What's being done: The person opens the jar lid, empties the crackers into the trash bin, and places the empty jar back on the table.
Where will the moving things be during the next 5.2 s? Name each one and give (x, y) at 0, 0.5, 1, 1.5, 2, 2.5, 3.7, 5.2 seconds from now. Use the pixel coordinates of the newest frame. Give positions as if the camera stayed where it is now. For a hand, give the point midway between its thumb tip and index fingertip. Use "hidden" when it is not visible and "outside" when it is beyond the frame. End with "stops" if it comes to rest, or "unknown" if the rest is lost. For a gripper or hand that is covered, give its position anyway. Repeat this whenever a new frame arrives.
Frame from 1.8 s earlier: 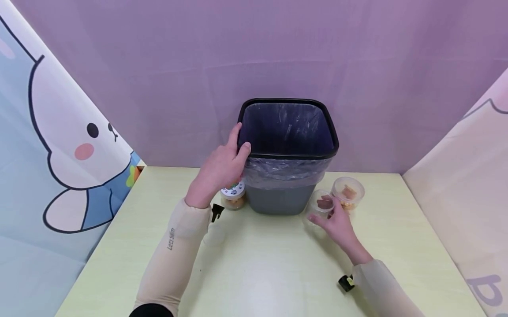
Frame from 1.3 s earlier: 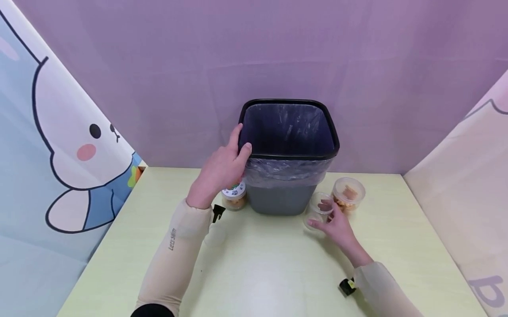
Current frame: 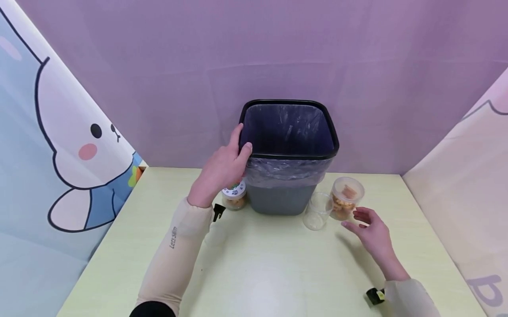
clear plastic jar of crackers: (344, 199) (344, 199) (345, 198) (350, 208) (358, 216) (348, 237) (285, 246) (284, 245)
translucent round jar lid: (348, 189) (348, 189) (348, 189) (355, 198) (364, 207) (355, 228) (287, 240) (285, 239)
right hand: (348, 214) (351, 197) (346, 194) (353, 202) (362, 211) (352, 234) (285, 245) (283, 244)

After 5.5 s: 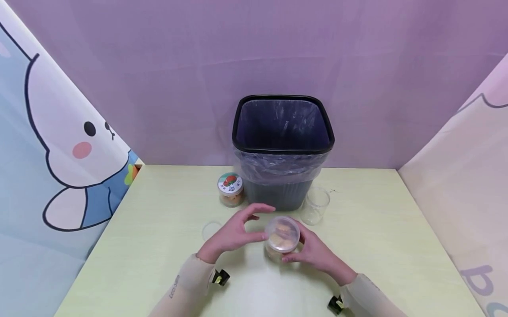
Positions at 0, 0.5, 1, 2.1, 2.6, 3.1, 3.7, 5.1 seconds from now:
left hand: (269, 223) (281, 232) stops

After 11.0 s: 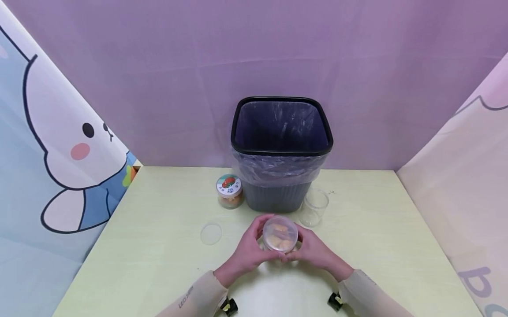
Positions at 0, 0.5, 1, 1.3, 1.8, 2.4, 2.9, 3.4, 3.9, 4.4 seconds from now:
translucent round jar lid: (280, 234) (280, 234) (280, 235) (281, 235) (280, 233) (280, 233) (281, 233) (280, 233) (276, 225) (261, 222)
left hand: (278, 235) (276, 233) (277, 232) (278, 234) (280, 234) (278, 232) (273, 225) (277, 232) (274, 226) (259, 223)

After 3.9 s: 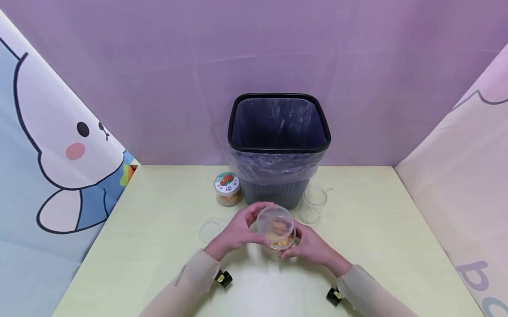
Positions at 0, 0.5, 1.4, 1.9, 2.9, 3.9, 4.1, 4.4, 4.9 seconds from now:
translucent round jar lid: (275, 223) (259, 221) (238, 227) (240, 232) stops
left hand: (272, 224) (257, 221) (238, 223) (238, 232) (231, 212) (228, 159) (235, 146) (240, 135) (242, 127)

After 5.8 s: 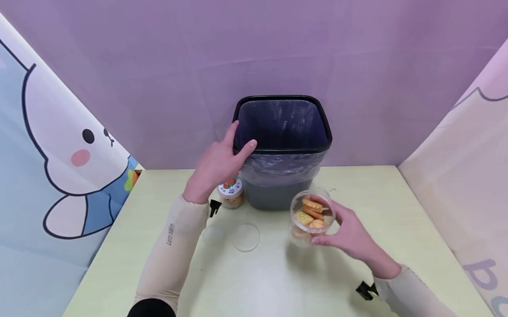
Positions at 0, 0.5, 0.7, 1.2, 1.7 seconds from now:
clear plastic jar of crackers: (310, 217) (342, 175) (354, 155) (352, 121) (342, 108)
right hand: (309, 217) (339, 173) (351, 151) (349, 117) (338, 107)

